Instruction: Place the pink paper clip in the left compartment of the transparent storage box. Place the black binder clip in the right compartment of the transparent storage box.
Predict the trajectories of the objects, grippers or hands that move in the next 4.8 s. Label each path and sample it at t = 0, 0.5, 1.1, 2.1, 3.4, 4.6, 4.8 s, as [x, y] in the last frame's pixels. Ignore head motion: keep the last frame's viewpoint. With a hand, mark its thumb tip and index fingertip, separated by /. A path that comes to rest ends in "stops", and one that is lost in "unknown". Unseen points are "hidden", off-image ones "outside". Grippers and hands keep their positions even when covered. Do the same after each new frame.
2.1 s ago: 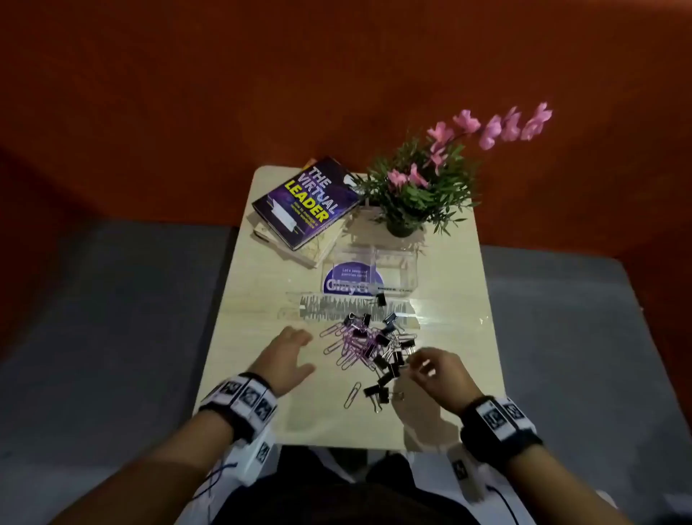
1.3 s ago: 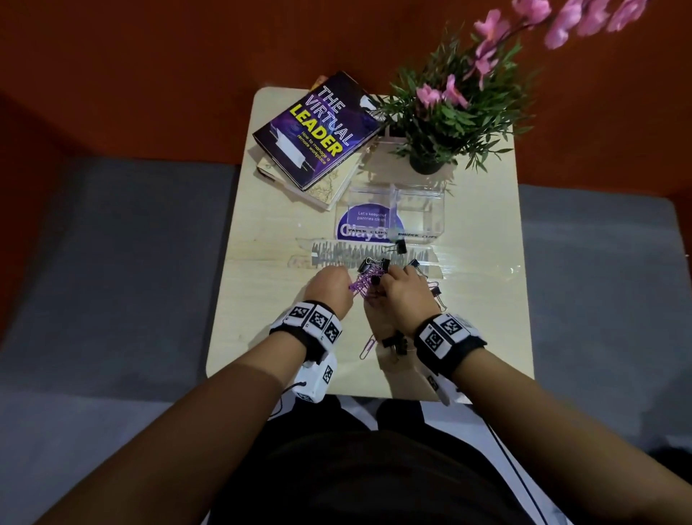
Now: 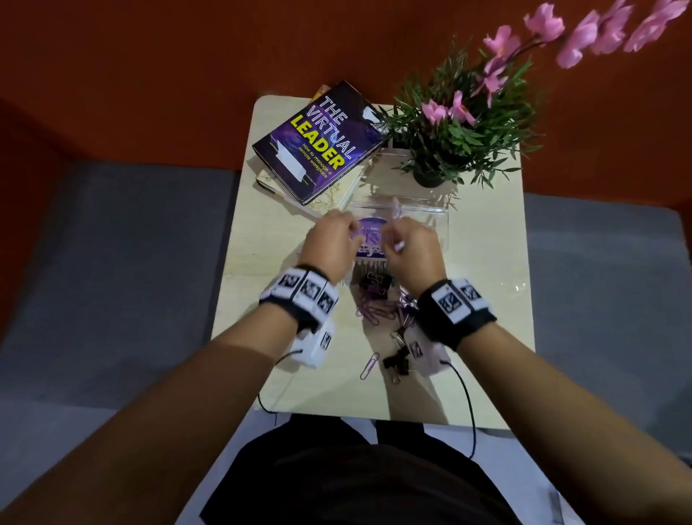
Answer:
pink paper clip: hidden hidden hidden hidden hidden [415, 276] [448, 283]
left hand: [361, 238]/[356, 234] [354, 298]/[357, 297] [349, 298]/[355, 294] [360, 304]/[358, 304] [370, 321]/[374, 306] [332, 296]/[338, 295] [354, 300]/[342, 292]
right hand: [387, 244]/[380, 240] [371, 294]/[373, 285] [429, 274]/[423, 264] [456, 310]/[454, 310] [411, 258]/[401, 255] [413, 283]/[418, 285] [450, 276]/[454, 271]

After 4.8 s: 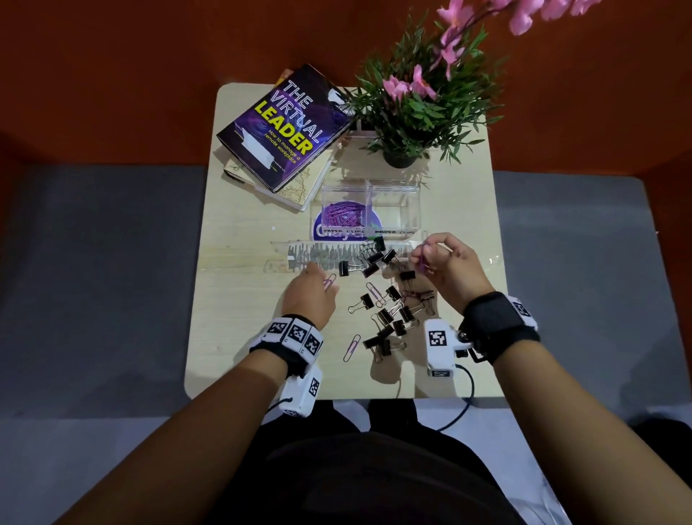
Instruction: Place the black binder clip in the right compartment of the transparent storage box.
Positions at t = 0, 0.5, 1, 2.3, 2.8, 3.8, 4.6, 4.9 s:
pink paper clip: [351, 347] [351, 347] [351, 347] [346, 334] hidden hidden hidden hidden
pink paper clip: [330, 281] [329, 282] [315, 272] hidden hidden hidden hidden hidden
left hand: [332, 284]/[320, 278] [323, 288]/[318, 278] [310, 285]/[316, 277] [350, 331]/[339, 330] [364, 281]/[364, 275] [326, 195]/[323, 192] [389, 287]/[373, 246] [379, 278]/[377, 255]
right hand: [424, 252]/[426, 246] [411, 295]/[411, 294] [410, 296]/[414, 288] [408, 295]/[403, 286] [412, 299]/[404, 292] [348, 206]/[346, 191] [397, 286]/[399, 261] [397, 284]/[400, 276]

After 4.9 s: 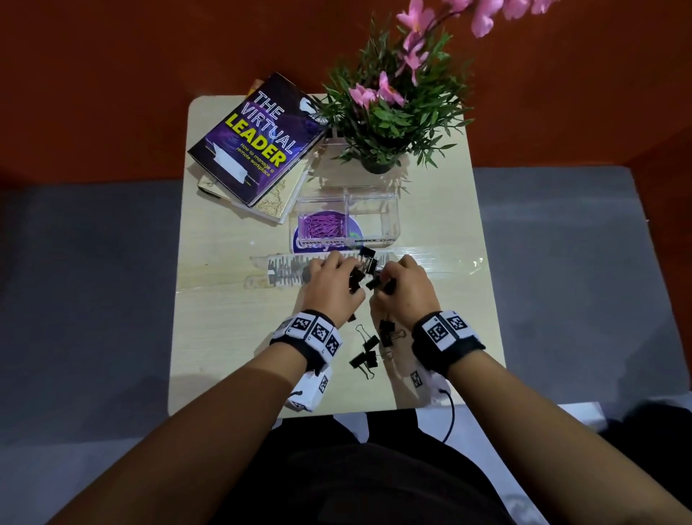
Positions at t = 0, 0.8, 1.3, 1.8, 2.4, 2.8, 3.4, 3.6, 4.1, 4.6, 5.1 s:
black binder clip: [358, 360] [358, 360] [358, 360] [358, 360] [358, 360] [358, 360] [358, 360] [358, 360] [358, 360] [366, 345] [366, 345]
black binder clip: [356, 278] [340, 225] hidden hidden hidden hidden hidden hidden hidden hidden hidden
black binder clip: [387, 285] [363, 215] hidden hidden hidden hidden hidden hidden hidden hidden hidden
bunch of black binder clips: hidden [386, 331] [384, 332] [377, 323] [398, 302] [394, 298] [388, 206] [364, 216] [367, 224] stops
bunch of black binder clips: hidden hidden hidden [371, 267] [371, 267] [371, 267] [371, 267] [371, 267] [369, 280] [383, 289] [387, 290]
left hand: [361, 288]/[358, 265] [357, 228]/[351, 225] [373, 274]/[367, 251] [351, 321]/[354, 295] [345, 299]/[342, 293] [350, 285]/[353, 283] [355, 269]/[353, 262] [333, 326]/[335, 308] [331, 317]/[347, 305] [358, 343]/[354, 334] [354, 306]/[355, 300]
right hand: [380, 294]/[382, 285] [364, 205]/[363, 200] [378, 369]/[372, 317] [376, 337]/[368, 321] [393, 302]/[393, 307] [395, 304]/[390, 295] [391, 214]/[385, 209] [377, 222]/[358, 211] [362, 293]/[358, 289] [374, 298]/[378, 288] [383, 300]/[383, 292]

